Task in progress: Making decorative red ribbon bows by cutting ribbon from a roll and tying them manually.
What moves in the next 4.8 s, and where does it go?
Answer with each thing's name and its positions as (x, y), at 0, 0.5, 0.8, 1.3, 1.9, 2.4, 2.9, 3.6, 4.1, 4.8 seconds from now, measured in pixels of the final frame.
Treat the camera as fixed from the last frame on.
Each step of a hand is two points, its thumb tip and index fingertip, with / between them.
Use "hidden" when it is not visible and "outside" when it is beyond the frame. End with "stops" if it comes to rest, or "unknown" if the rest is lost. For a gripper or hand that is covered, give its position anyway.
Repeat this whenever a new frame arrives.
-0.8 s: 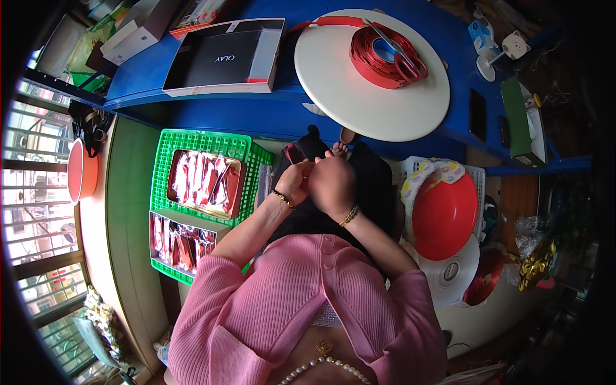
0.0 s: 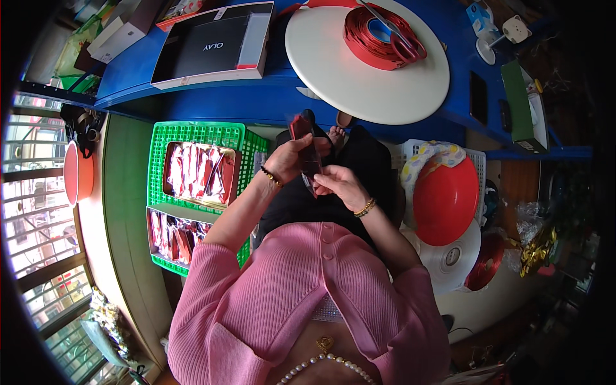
red ribbon in clear plastic sleeve: (307, 154) (302, 148) (302, 147) (304, 147) (296, 149) (296, 150) (297, 149) (292, 150) (292, 150) (221, 146)
left hand: (306, 134)/(322, 139) (298, 175)/(298, 177) (299, 173)/(300, 176) (299, 173)/(299, 176) (289, 173)/(288, 177) (286, 171)/(288, 178) (277, 174)/(276, 167) (291, 180)/(289, 179) (289, 179)/(286, 182) (221, 170)/(218, 169)
right hand: (318, 174)/(315, 173) (309, 174)/(317, 171) (302, 193)/(307, 184) (302, 190)/(310, 188) (414, 217)/(415, 222) (379, 186)/(381, 178) (307, 186)/(302, 181) (307, 174)/(309, 175) (300, 172)/(308, 177) (314, 168)/(318, 170)

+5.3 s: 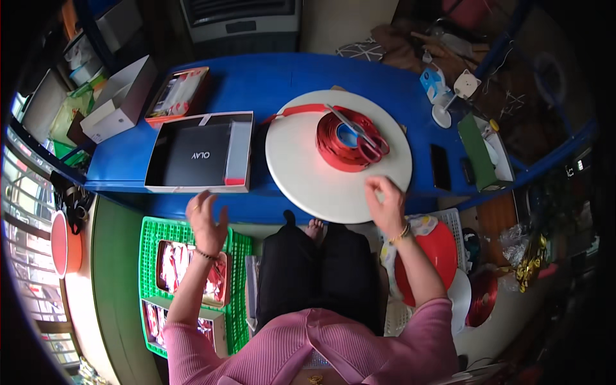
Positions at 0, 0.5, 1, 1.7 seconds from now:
red-handled scissors: (360, 135) (355, 135) (375, 176) (336, 149)
left hand: (220, 211)/(213, 198) (283, 122)/(282, 122) (232, 323)/(228, 321) (286, 175)/(277, 152)
right hand: (370, 185)/(370, 183) (374, 154)/(377, 148) (379, 201)/(379, 197) (353, 169)/(357, 152)

